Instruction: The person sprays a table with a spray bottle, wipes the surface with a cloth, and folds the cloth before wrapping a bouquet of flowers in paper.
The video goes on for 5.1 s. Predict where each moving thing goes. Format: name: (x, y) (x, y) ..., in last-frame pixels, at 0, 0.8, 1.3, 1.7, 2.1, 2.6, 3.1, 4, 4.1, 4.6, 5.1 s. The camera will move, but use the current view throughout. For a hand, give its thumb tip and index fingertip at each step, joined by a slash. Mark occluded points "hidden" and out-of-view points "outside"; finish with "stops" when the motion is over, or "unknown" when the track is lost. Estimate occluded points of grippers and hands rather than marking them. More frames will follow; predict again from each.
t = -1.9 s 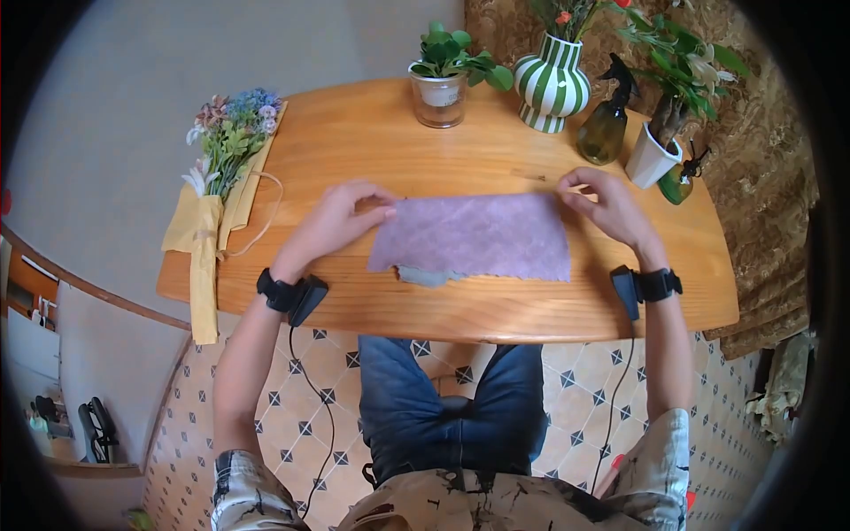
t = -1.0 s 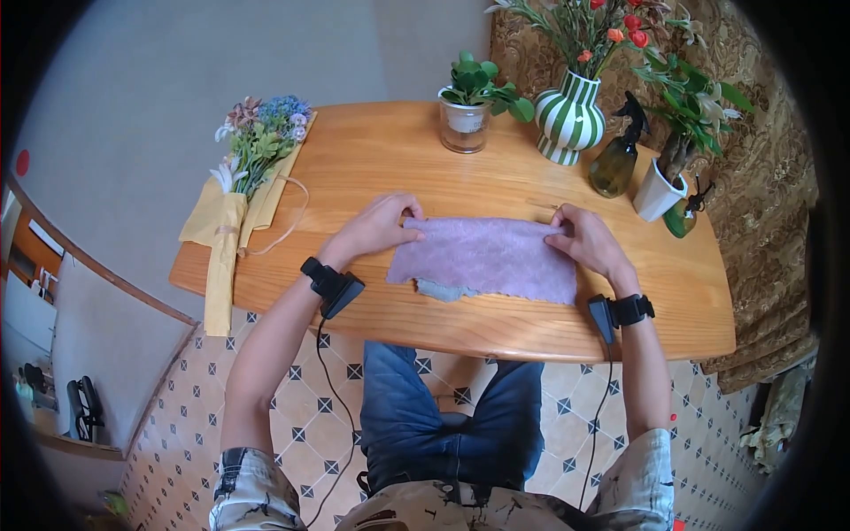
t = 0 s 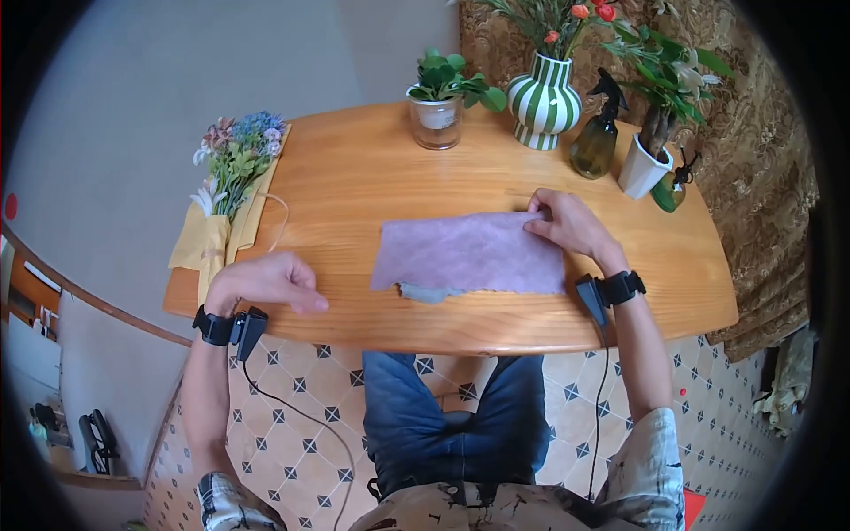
purple cleaning cloth: (469, 252) (459, 214) (457, 247) (449, 248) (450, 242) (459, 243) (421, 218) (369, 185) (361, 180) (343, 154) hidden
left hand: (321, 303)/(311, 304) (391, 199)/(386, 195) (379, 277)/(376, 264) (429, 268)/(429, 232) (386, 212)/(364, 184) (480, 270)/(481, 217) unknown
right hand: (533, 227)/(539, 215) (545, 175)/(551, 168) (554, 258)/(550, 248) (504, 250)/(501, 236) (517, 218)/(514, 213) (570, 169)/(566, 171) (563, 178)/(561, 183) stops

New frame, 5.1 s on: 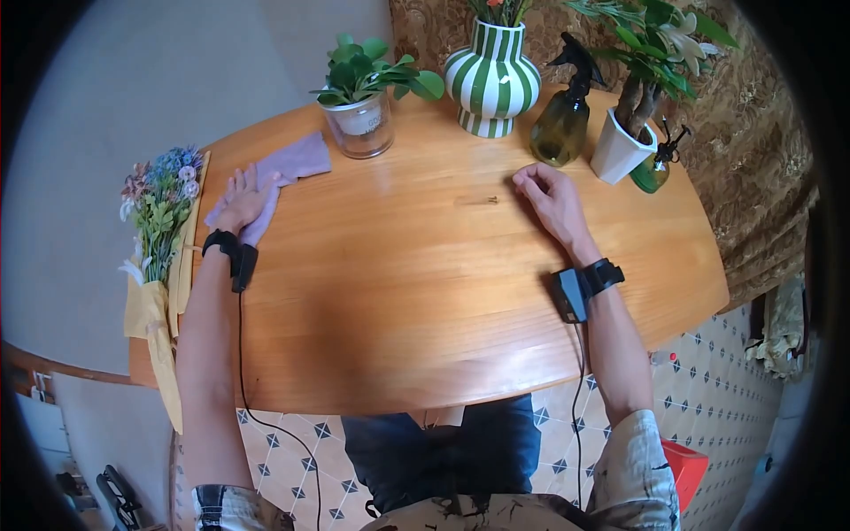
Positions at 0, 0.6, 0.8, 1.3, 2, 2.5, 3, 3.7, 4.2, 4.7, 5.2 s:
purple cleaning cloth: hidden hidden hidden hidden hidden (314, 256) hidden hidden (314, 249) (467, 265) (651, 233)
right hand: (521, 178)/(520, 182) (521, 178)/(519, 183) (520, 177)/(519, 183) (522, 174)/(521, 178) (525, 175)/(521, 179) (524, 177)/(522, 181) (525, 175)/(522, 179) (523, 175)/(521, 179) (516, 178)/(516, 175) (513, 233)/(498, 204) (683, 245)/(695, 222)

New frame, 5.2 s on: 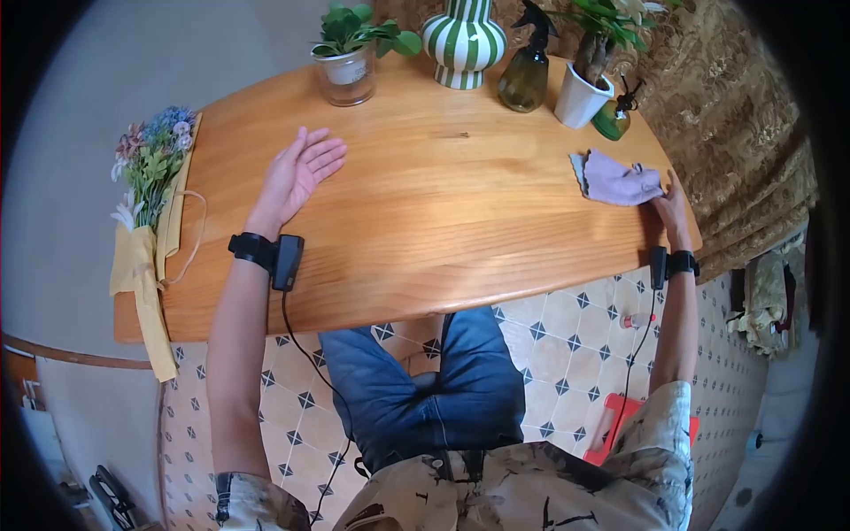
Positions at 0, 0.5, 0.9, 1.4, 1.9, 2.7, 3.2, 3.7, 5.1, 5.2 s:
left hand: (302, 129)/(331, 133) (300, 134)/(326, 134) (306, 136)/(331, 135) (316, 139)/(337, 137) (314, 141)/(335, 138) (319, 141)/(337, 140) stops
right hand: (651, 189)/(661, 169) (561, 139)/(549, 126) (467, 124)/(460, 117) (464, 113)/(455, 115) (464, 115)/(457, 114) (482, 408)/(486, 374) (494, 396)/(510, 363) (501, 407)/(520, 375) (508, 431)/(495, 421) (511, 428)/(495, 418)

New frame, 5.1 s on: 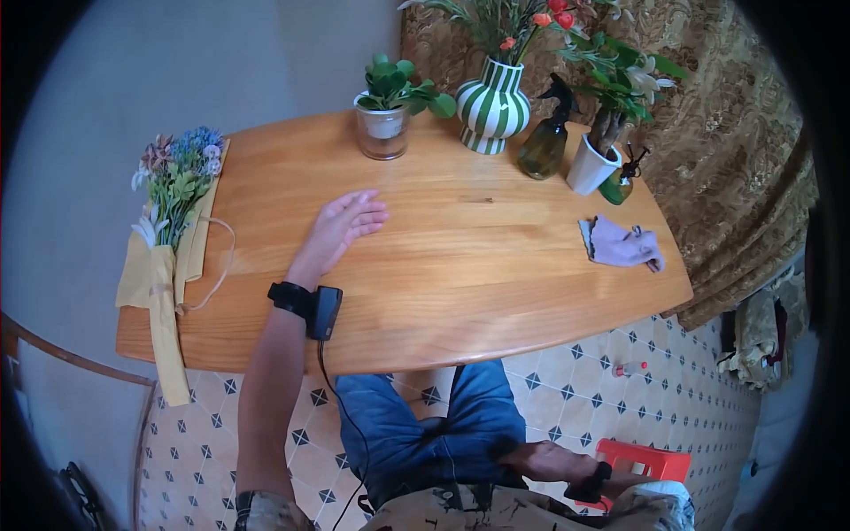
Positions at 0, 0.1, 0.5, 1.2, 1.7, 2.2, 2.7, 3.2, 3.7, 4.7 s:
purple cleaning cloth: (622, 244) (622, 244) (622, 244) (525, 226) (387, 219) (400, 199) (286, 215) (274, 165) (271, 158) (363, 230)
left hand: (362, 196)/(376, 195) (364, 196)/(377, 195) (364, 196)/(379, 195) (361, 195)/(374, 193) (372, 204)/(365, 181) (419, 232)/(417, 195) (302, 229)/(295, 204) (293, 161)/(280, 150) (293, 154)/(283, 143) (357, 183)/(357, 168)
right hand: (515, 469)/(502, 461) (519, 466)/(503, 457) (614, 286)/(615, 266) (508, 236)/(496, 220) (411, 157)/(404, 153) (446, 166)/(438, 164) (447, 170)/(438, 170) (444, 171)/(436, 172) (443, 173)/(435, 173) (403, 220)/(405, 183)

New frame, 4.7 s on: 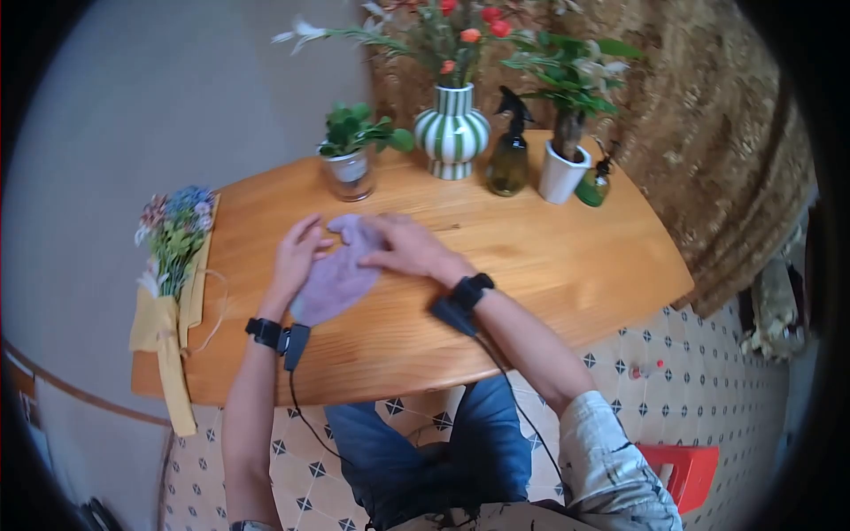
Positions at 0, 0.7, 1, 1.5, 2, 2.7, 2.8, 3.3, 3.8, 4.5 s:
purple cleaning cloth: (340, 269) (358, 271) (496, 255) (598, 250) stops
large olive-green spray bottle with black trigger: (509, 158) (509, 158) (509, 158) (509, 158) (509, 158) (511, 158) (505, 165) (501, 192) (464, 204) (485, 119)
left hand: (322, 229)/(324, 214) (271, 240)/(286, 231) (273, 242)/(287, 235) (277, 244)/(290, 239) (293, 248)/(301, 243) (297, 249)/(306, 245) stops
right hand: (366, 258)/(365, 223) (433, 254)/(417, 243) (573, 242)/(557, 235) (622, 223)/(621, 204) (554, 208)/(560, 188) (506, 125)/(527, 114) (498, 128)/(522, 114) (486, 142)/(503, 137) (456, 138)/(445, 131) (516, 31)/(505, 37)

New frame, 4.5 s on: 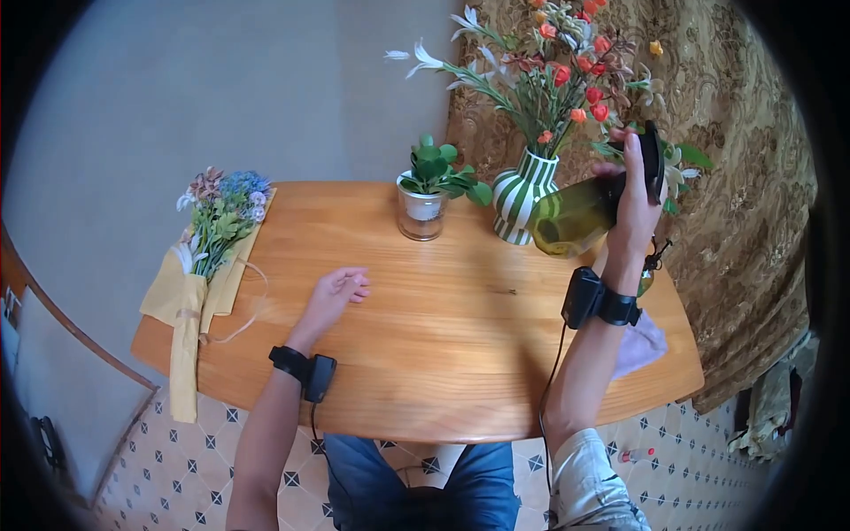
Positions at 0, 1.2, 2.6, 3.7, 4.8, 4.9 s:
large olive-green spray bottle with black trigger: (588, 210) (532, 236) (633, 230) (534, 247) (621, 230) (625, 232)
left hand: (360, 277)/(367, 272) (376, 248)/(385, 250) stops
right hand: (639, 139)/(624, 137) (501, 175)/(511, 170) (691, 182)/(691, 187) (489, 199)/(494, 177) (670, 174)/(672, 175) (676, 177)/(678, 179)

